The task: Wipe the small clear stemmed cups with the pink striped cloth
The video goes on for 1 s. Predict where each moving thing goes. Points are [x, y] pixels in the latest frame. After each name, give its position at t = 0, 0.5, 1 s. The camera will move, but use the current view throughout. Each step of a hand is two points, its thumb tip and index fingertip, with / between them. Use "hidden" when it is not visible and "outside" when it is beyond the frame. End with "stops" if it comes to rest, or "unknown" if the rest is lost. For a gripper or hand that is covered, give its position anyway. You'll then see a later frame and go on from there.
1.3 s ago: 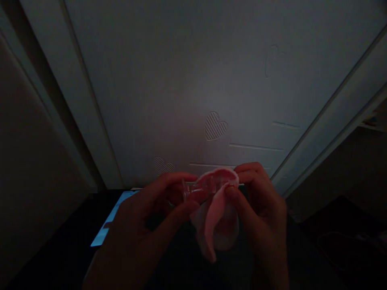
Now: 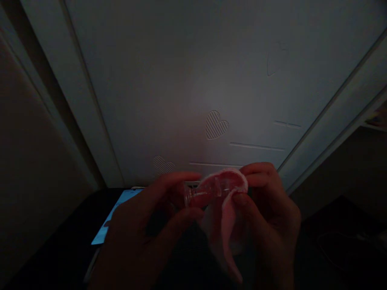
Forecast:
left hand: [198, 198]/[201, 181] [206, 210]/[198, 209] [202, 203]/[202, 190]

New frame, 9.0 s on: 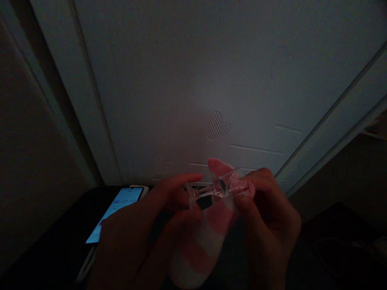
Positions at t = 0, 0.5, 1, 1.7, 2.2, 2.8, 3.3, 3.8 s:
left hand: [190, 201]/[200, 182] [186, 203]/[193, 185] [201, 210]/[200, 187] [195, 213]/[189, 188] [196, 209]/[204, 194] [205, 205]/[196, 172] [192, 208]/[197, 191] [209, 219]/[199, 184]
right hand: [235, 193]/[235, 195] [237, 192]/[235, 196] [236, 193]/[236, 196] [235, 195]/[237, 196] [238, 190]/[235, 195] [238, 192]/[236, 196] [244, 191]/[241, 202] [241, 193]/[240, 202]

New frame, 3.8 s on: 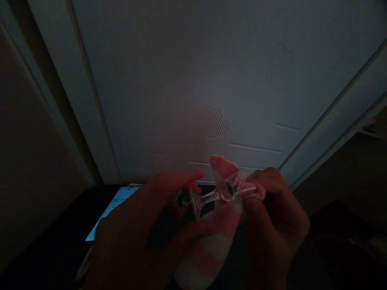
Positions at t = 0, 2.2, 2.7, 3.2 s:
left hand: [211, 218]/[201, 183] [197, 215]/[203, 196] [211, 216]/[202, 184] [210, 211]/[201, 201]

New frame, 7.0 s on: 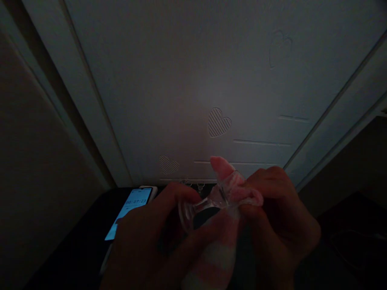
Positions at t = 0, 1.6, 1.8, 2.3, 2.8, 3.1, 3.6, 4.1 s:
small clear stemmed cup: [216, 199] [211, 191] [213, 191] [213, 195] [210, 194] [199, 192] [197, 192] [183, 195]
pink and white striped cloth: [223, 226] [217, 231] [216, 232] [222, 232] [221, 229] [222, 233] [217, 235] [218, 235]
left hand: [220, 214]/[201, 213] [203, 216]/[194, 185] [200, 211]/[197, 186] [192, 218]/[195, 207] [188, 214]/[188, 191] [189, 203]/[182, 191] [185, 199]/[188, 187] [165, 196]/[169, 191]
right hand: [240, 196]/[237, 199] [235, 197]/[235, 199] [239, 195]/[238, 198] [243, 199]/[238, 197] [236, 202]/[235, 197] [231, 206]/[227, 197] [229, 205]/[228, 198] [234, 199]/[232, 191]

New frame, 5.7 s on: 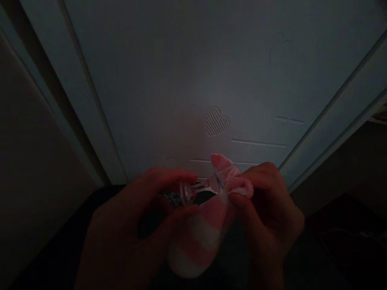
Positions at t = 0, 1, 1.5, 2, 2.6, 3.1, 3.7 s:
small clear stemmed cup: hidden [209, 186] [208, 185] [208, 184] [206, 185] [203, 192] [204, 185]
pink and white striped cloth: [210, 217] [208, 216] [209, 215] [208, 214] [206, 219] [203, 228] [207, 223]
right hand: [231, 193]/[231, 189] [227, 196]/[228, 193] [226, 194]/[225, 195] [227, 193]/[228, 191] [226, 193]/[226, 193] [224, 198]/[227, 198] [226, 192]/[228, 196]

